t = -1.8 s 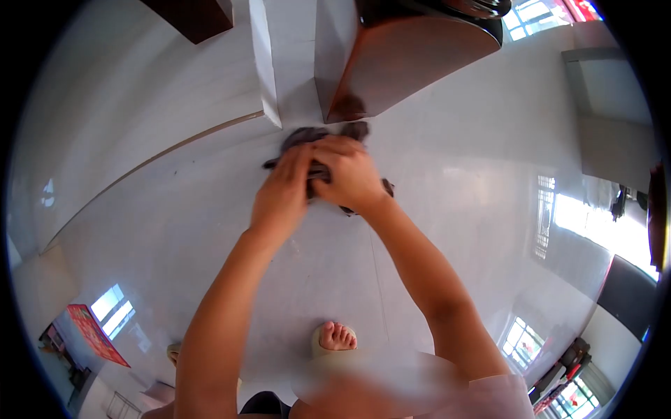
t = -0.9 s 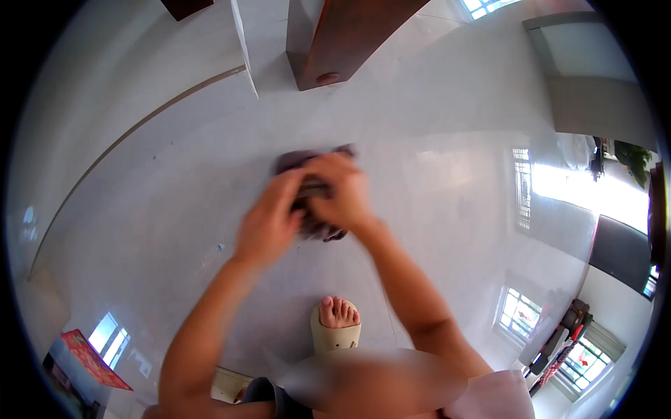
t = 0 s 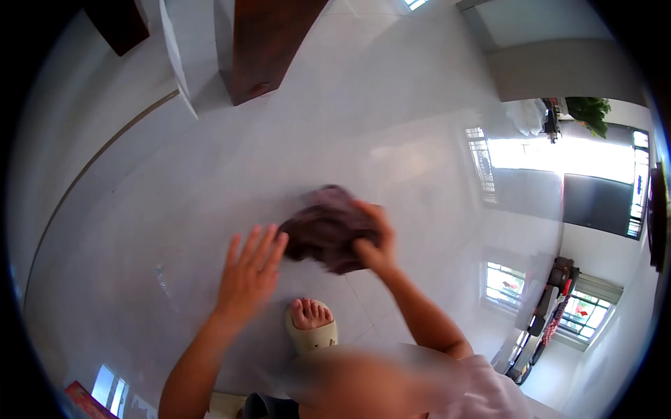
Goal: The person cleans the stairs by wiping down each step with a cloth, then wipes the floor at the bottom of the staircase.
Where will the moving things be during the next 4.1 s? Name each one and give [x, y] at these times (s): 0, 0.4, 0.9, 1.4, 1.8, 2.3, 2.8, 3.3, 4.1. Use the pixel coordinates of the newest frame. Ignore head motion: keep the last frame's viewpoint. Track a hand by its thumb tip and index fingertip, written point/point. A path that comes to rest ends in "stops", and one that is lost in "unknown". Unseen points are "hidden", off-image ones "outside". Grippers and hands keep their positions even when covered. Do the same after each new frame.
purple-brown cleaning cloth: [329, 229] [372, 189] [428, 155] [324, 127] [329, 165] [349, 110] [344, 103] [334, 175] [299, 135]
left hand: [272, 276]/[284, 236] [296, 269]/[296, 216] [255, 275]/[241, 207] [255, 272]/[240, 208] [194, 314]/[199, 289] [219, 327]/[207, 285] [218, 327]/[208, 283] [219, 327]/[208, 282] [223, 317]/[218, 289]
right hand: [362, 242]/[356, 205] [361, 178]/[373, 159] [451, 126]/[459, 137] [302, 150]/[288, 125] [333, 137]/[325, 110] [346, 67]/[333, 55] [339, 63]/[326, 53] [330, 158]/[318, 140] [295, 146]/[277, 126]

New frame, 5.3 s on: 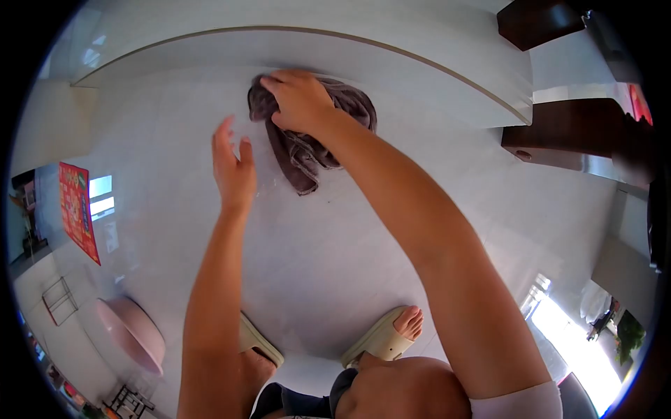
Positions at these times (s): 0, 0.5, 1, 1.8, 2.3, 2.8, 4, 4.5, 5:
purple-brown cleaning cloth: [309, 134] [327, 161] [336, 174] [320, 128] [343, 149] [362, 218] [374, 287] [457, 239] [384, 287]
left hand: [247, 144]/[236, 117] [284, 168]/[286, 136] [216, 172]/[227, 159] [279, 136]/[250, 101] [284, 168]/[313, 130] [351, 232]/[352, 203] [266, 216]/[243, 187] [356, 276]/[365, 252] [311, 240]/[317, 236]
right hand: [278, 110]/[264, 80] [352, 166]/[356, 121] [415, 164]/[398, 144] [365, 127]/[359, 95] [392, 154]/[378, 135] [351, 254]/[375, 221] [369, 306]/[356, 301] [457, 245]/[458, 224] [370, 331]/[371, 313]

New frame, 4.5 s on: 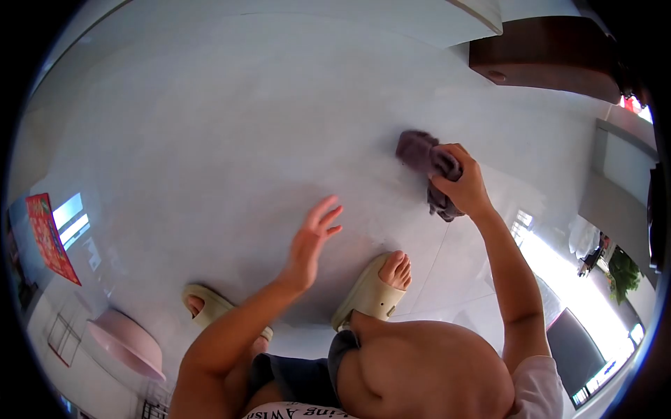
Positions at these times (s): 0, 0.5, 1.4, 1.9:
purple-brown cleaning cloth: [434, 170] [360, 236] [512, 175] [462, 188]
left hand: [321, 228]/[329, 198] [262, 194]/[269, 189] [157, 322]/[160, 317] [173, 315]/[176, 309]
right hand: [436, 177]/[433, 153] [353, 289]/[350, 267] [505, 186]/[507, 169] [435, 200]/[438, 174]

